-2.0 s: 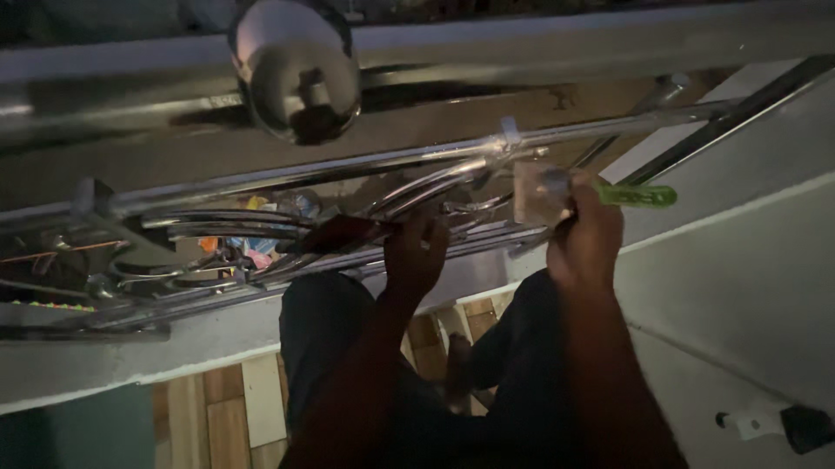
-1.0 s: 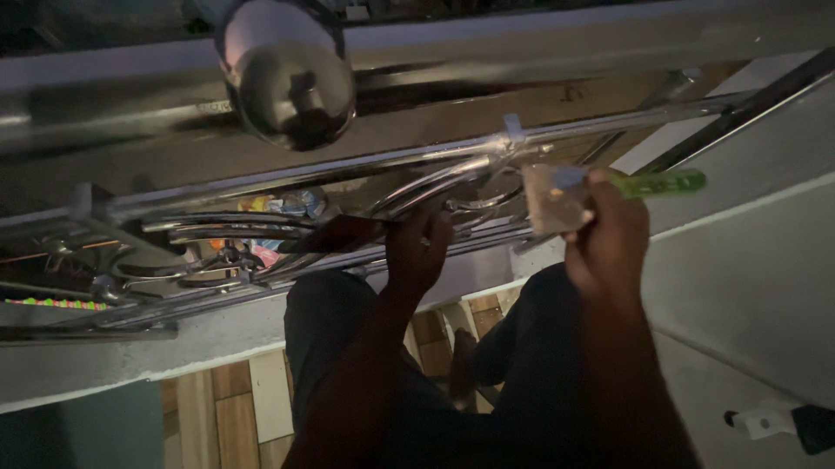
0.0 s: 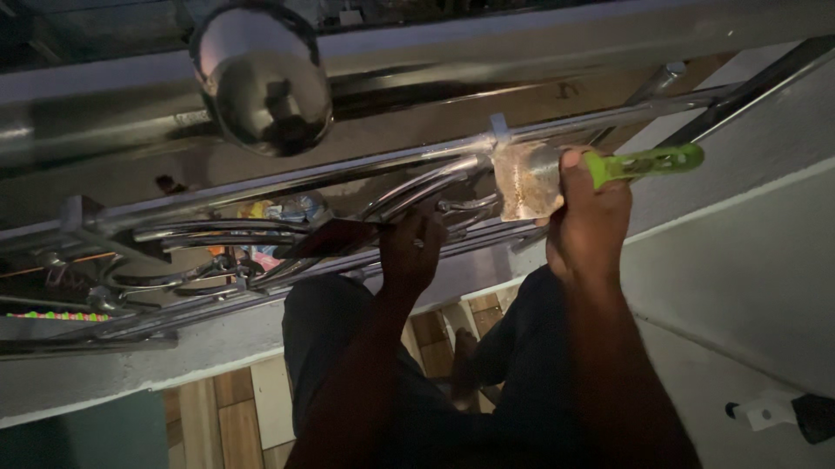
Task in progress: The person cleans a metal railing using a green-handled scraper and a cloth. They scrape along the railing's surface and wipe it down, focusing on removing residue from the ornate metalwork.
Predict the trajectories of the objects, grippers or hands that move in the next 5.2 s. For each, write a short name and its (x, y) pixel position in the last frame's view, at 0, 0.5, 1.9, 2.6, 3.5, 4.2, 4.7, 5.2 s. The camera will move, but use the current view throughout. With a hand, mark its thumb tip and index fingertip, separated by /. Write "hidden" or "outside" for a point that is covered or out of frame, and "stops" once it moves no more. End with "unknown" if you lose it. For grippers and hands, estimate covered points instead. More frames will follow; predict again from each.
green-handled scraper: (594, 169) (608, 169) (601, 185) (541, 213) (637, 221) (667, 233) (669, 246) (661, 247)
left hand: (438, 219)/(440, 208) (437, 220)/(440, 211) (439, 224)/(435, 217) (434, 219)/(432, 198) (434, 225)/(428, 213) (490, 149)/(484, 137) (495, 156)/(471, 133) (476, 166)/(450, 152)
right hand: (579, 158)/(570, 158) (584, 157)/(577, 155) (571, 175)/(573, 171) (513, 197)/(513, 192) (611, 205)/(607, 214) (649, 217)/(643, 221) (642, 231)/(641, 235) (638, 233)/(634, 227)

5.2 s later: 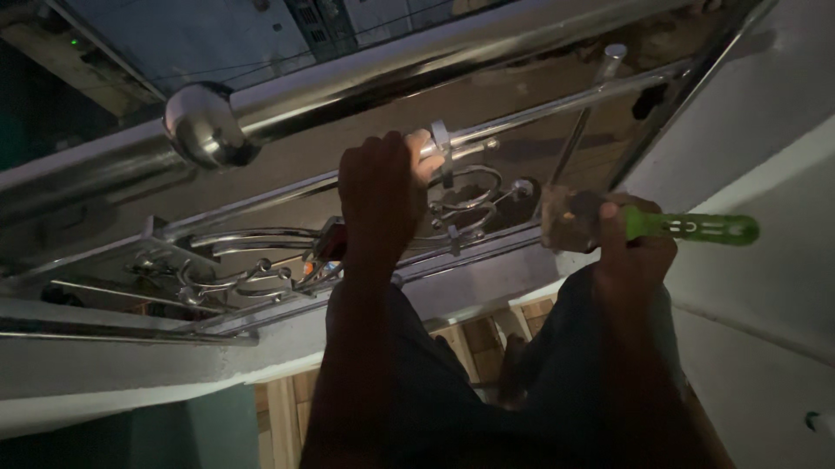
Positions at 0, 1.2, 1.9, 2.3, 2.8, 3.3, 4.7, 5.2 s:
green-handled scraper: (637, 223) (690, 201) (621, 177) (580, 220) (551, 221) (539, 224) (515, 229) (517, 227)
left hand: (434, 165)/(412, 156) (411, 166)/(414, 141) (406, 175)/(398, 161) (420, 196)/(416, 180) (420, 214)/(414, 202) (426, 209)/(413, 191) (423, 216)/(419, 203) (414, 217)/(409, 197)
right hand: (609, 211)/(610, 206) (674, 185)/(698, 158) (600, 158)/(635, 113) (563, 207)/(571, 177) (540, 209)/(536, 189) (526, 214)/(517, 194) (498, 219)/(497, 203) (504, 217)/(495, 205)

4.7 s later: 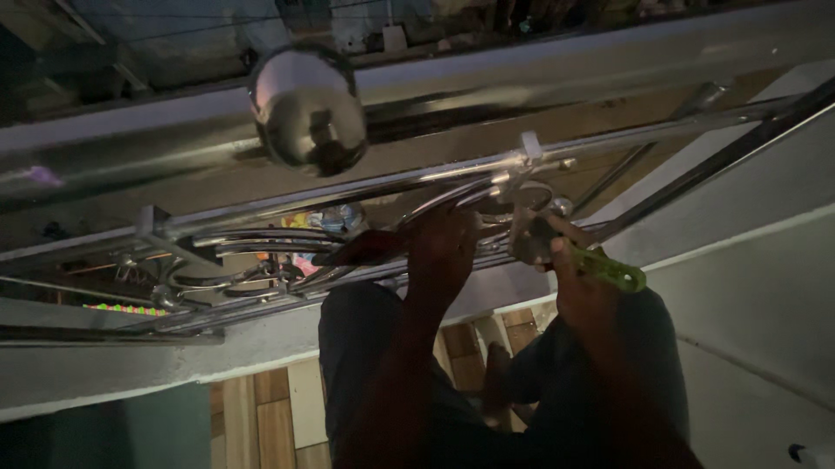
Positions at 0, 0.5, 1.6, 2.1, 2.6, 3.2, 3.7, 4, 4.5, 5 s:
green-handled scraper: (574, 254) (578, 253) (598, 256) (592, 257) (603, 258) (617, 238) (623, 215) (627, 209) (663, 238) (794, 236)
left hand: (475, 229)/(471, 215) (469, 230)/(468, 208) (466, 234)/(466, 229) (468, 235)/(468, 235) (473, 236)/(469, 218) (471, 238)/(471, 209) stops
right hand: (559, 242)/(553, 223) (566, 241)/(551, 226) (593, 241)/(578, 228) (587, 242)/(574, 230) (602, 246)/(582, 234) (627, 221)/(606, 212) (628, 200)/(609, 197) (621, 208)/(613, 187) (665, 223)/(662, 218) (817, 250)/(792, 242)

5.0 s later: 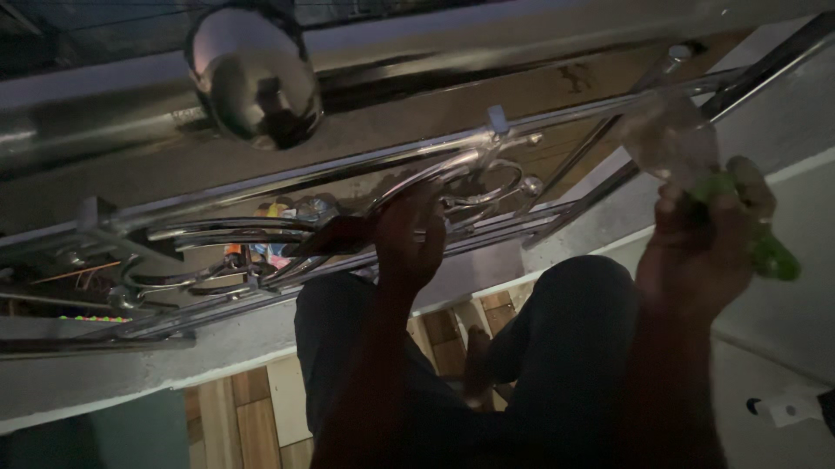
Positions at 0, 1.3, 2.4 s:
green-handled scraper: (712, 190) (664, 164) (699, 137)
right hand: (730, 201)/(711, 195) (706, 166)/(689, 168) (741, 143)/(709, 148)

